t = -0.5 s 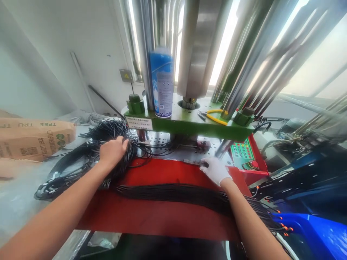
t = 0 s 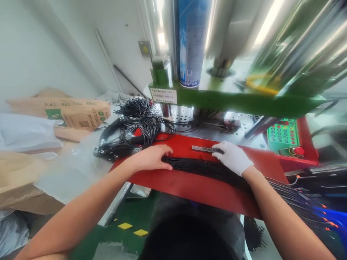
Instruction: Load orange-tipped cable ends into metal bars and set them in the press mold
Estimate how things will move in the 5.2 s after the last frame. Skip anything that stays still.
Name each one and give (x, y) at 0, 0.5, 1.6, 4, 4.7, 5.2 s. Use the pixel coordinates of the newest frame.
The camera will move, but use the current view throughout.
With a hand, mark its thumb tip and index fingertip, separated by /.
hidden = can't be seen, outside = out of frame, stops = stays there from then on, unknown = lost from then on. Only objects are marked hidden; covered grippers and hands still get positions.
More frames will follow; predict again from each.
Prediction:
flat metal bar: (207, 149) (211, 150) (218, 148) stops
small bunch of orange-tipped black cables: hidden hidden (169, 152) (242, 190) (228, 188) (231, 192)
left hand: (171, 163)/(172, 153) (165, 162)/(165, 161) (165, 146)/(163, 155) (229, 193)/(226, 206) (228, 188)/(227, 202) (234, 203)/(232, 209)
right hand: (215, 153)/(212, 149) (221, 148)/(220, 141) (183, 169)/(185, 162) (259, 177)/(234, 175) (236, 177)/(233, 154) (243, 168)/(246, 144)

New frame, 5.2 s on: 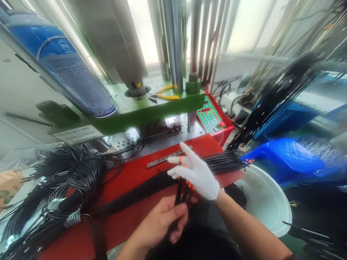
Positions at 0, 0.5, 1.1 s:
small bunch of orange-tipped black cables: (181, 196) (175, 194) (166, 203)
left hand: (188, 203)/(191, 209) (181, 197)/(186, 212) (172, 191)/(175, 201)
right hand: (177, 171)/(178, 146) (171, 186)/(164, 163) (163, 187)/(152, 178)

